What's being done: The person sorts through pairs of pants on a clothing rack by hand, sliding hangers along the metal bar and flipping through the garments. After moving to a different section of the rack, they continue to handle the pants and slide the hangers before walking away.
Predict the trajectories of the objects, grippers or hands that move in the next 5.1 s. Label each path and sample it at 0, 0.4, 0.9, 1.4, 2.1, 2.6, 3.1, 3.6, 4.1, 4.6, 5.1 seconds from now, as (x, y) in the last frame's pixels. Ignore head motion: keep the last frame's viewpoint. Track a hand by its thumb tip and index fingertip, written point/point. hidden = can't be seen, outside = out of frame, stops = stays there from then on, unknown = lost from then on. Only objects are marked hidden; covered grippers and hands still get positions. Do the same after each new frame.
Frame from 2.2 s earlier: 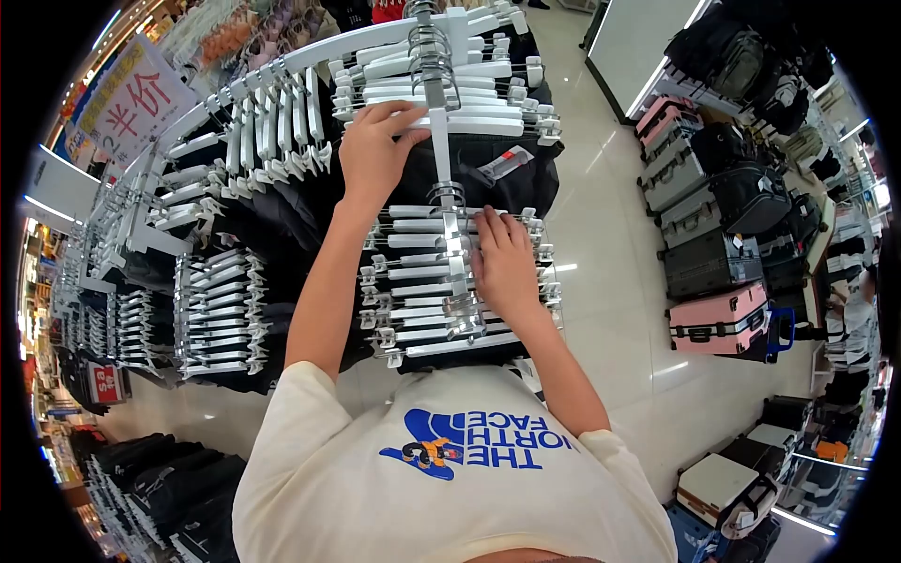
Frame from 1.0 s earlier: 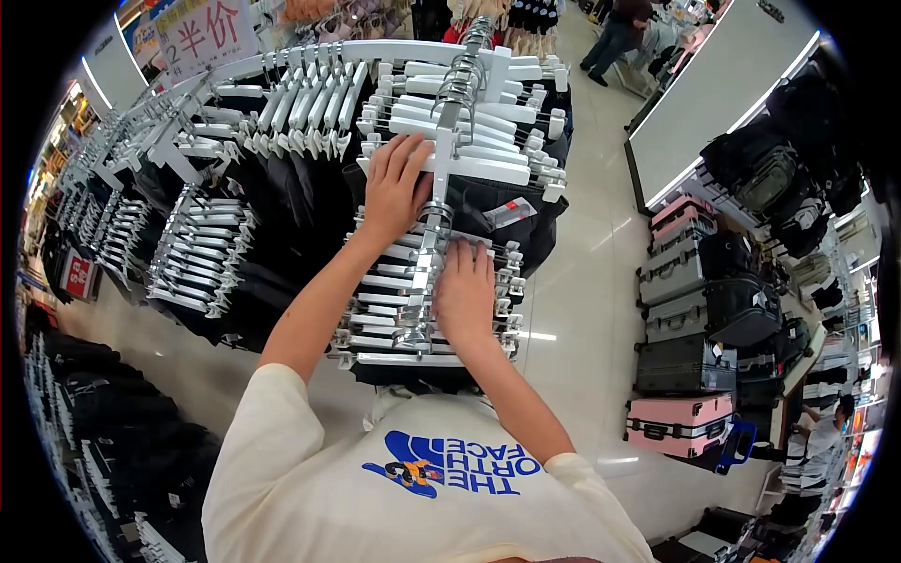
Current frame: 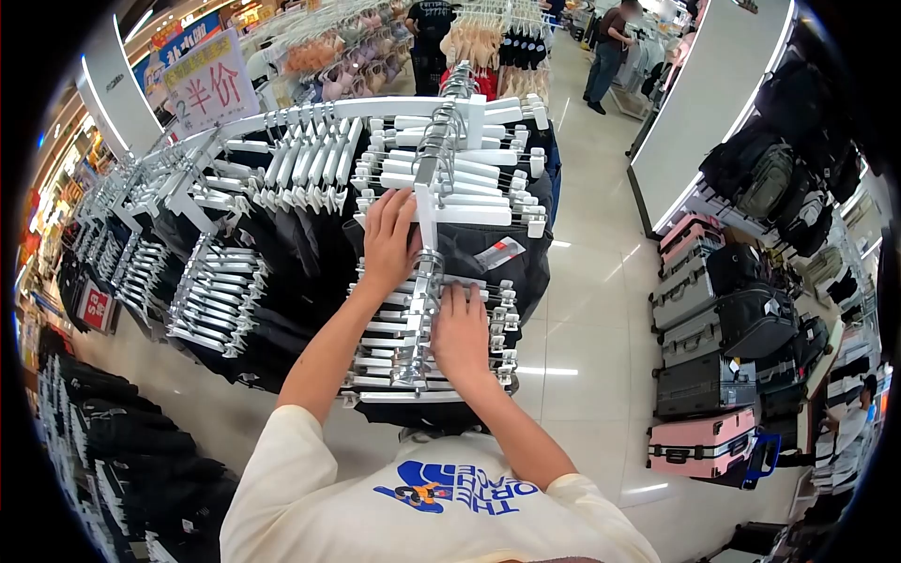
right hand: (437, 320)/(451, 288) (440, 318)/(449, 288) (439, 320)/(450, 290) (441, 319)/(449, 290) (441, 322)/(447, 292) (465, 347)/(470, 318) (466, 527)/(470, 527) (473, 508)/(476, 509) (477, 500)/(480, 503) (481, 502)/(484, 505) (484, 506)/(486, 509)

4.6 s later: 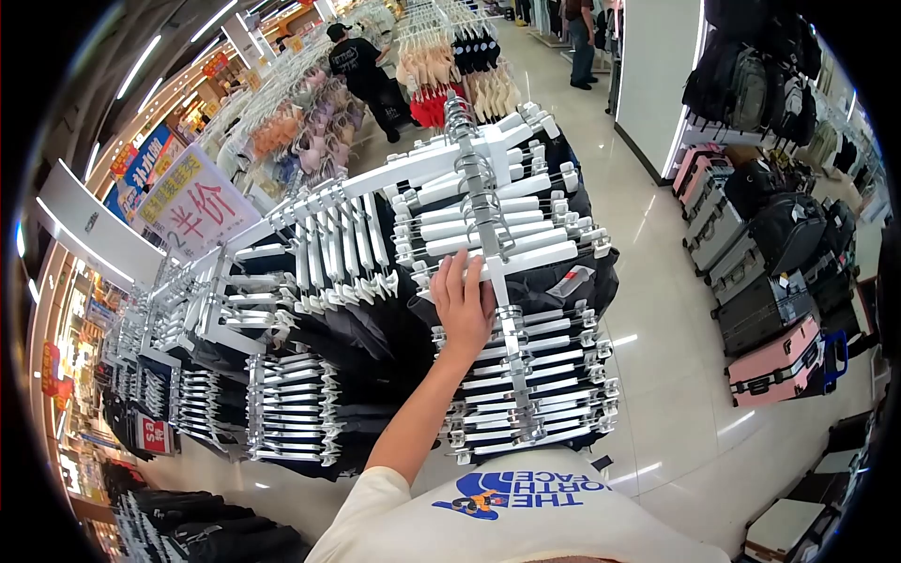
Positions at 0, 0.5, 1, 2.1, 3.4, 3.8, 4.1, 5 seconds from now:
right hand: (608, 503)/(610, 504) (611, 505)/(613, 506) (639, 488)/(644, 495) (541, 266)/(524, 243) (557, 396)/(562, 374) (437, 431)/(430, 415) (301, 463)/(290, 451) (304, 455)/(282, 448)

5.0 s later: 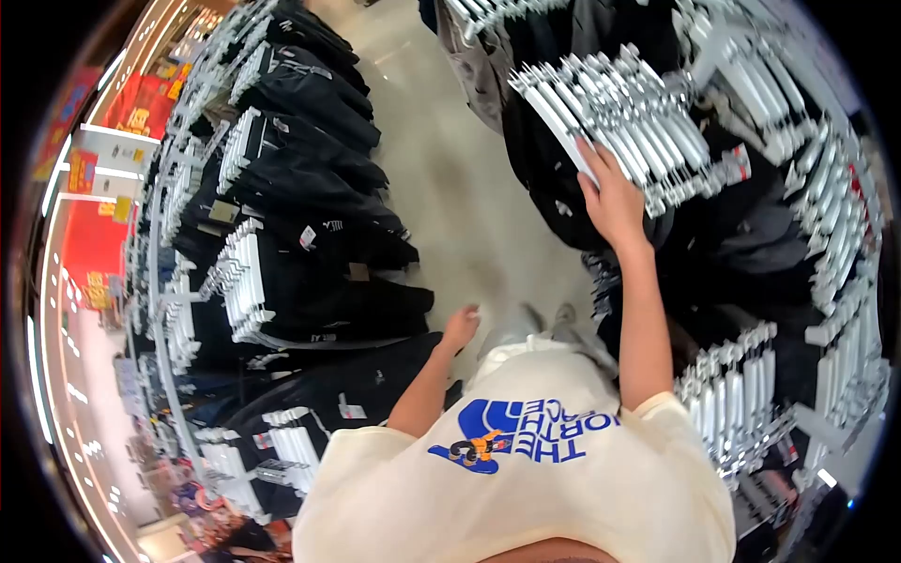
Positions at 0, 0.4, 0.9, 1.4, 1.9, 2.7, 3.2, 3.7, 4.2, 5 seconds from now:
left hand: (477, 318)/(475, 307) (498, 185)/(495, 144) (528, 121)/(544, 89) (533, 120)/(539, 96) (540, 123)/(544, 97) (545, 120)/(547, 96) (547, 119)/(550, 95) (550, 113)/(544, 98) (570, 126)/(571, 100) (586, 125)/(582, 110)
right hand: (583, 176)/(580, 142) (583, 181)/(579, 143) (584, 179)/(579, 143) (579, 182)/(580, 143) (585, 180)/(584, 144) (587, 177)/(584, 143) (593, 178)/(588, 143) (587, 182)/(585, 145) (584, 185)/(586, 150) (561, 183)/(574, 157)

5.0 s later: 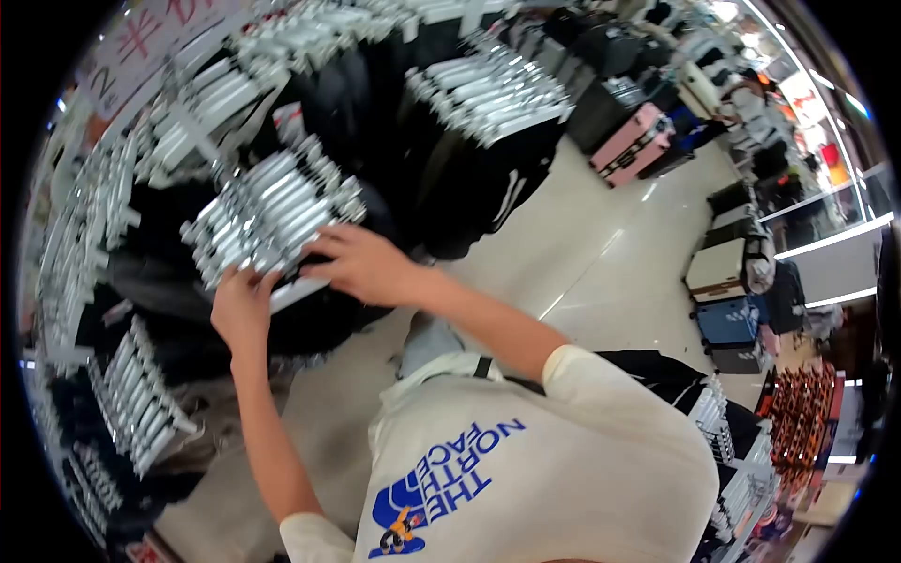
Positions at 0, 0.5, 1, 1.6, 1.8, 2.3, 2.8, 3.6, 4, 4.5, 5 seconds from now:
left hand: (272, 272)/(256, 280) (273, 275)/(257, 286) (271, 279)/(260, 280) (267, 277)/(250, 291) (263, 278)/(242, 287) (259, 277)/(247, 280) (257, 275)/(249, 278) (262, 269)/(252, 255) (270, 267)/(258, 259) (272, 266)/(261, 264) (274, 272)/(266, 269)
right hand: (336, 284)/(309, 273) (338, 287)/(308, 282) (333, 277)/(306, 272) (337, 280)/(313, 273) (334, 279)/(306, 247) (329, 286)/(302, 243) (324, 277)/(295, 241) (320, 275)/(284, 232) (329, 276)/(289, 241) stops

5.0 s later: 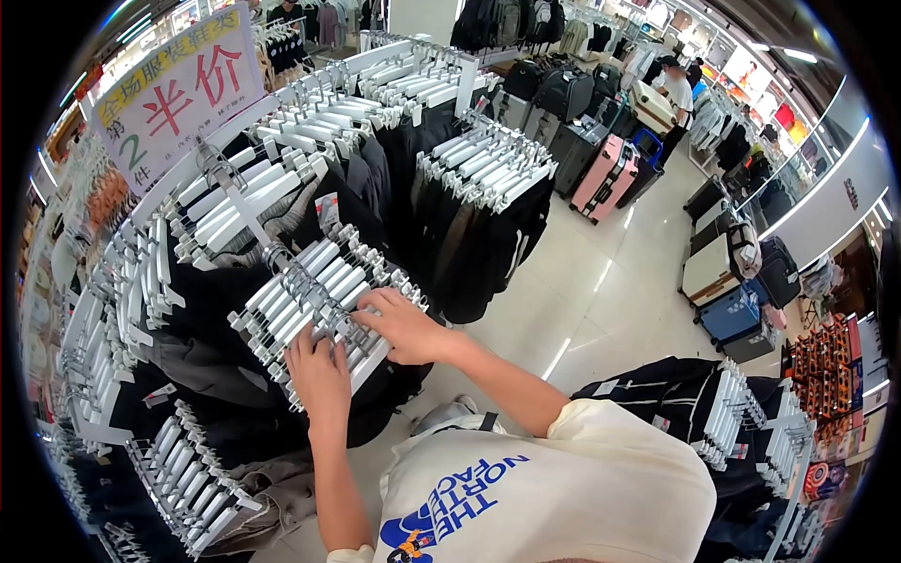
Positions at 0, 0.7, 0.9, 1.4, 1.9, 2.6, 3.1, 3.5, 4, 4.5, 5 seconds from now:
left hand: (339, 346)/(329, 345) (342, 342)/(311, 321) (344, 346)/(314, 325) (343, 346)/(316, 330) (343, 343)/(314, 326) (342, 338)/(310, 314) (341, 339)/(308, 314) (343, 340)/(310, 315) (337, 341)/(305, 319) (328, 347)/(286, 325) (330, 346)/(292, 323)
right hand: (393, 343)/(357, 317) (385, 341)/(340, 301) (386, 349)/(348, 305) (385, 366)/(349, 313) (378, 366)/(339, 295) (375, 356)/(339, 293) (375, 356)/(337, 295) (376, 354)/(340, 294) (375, 352)/(344, 297) stops

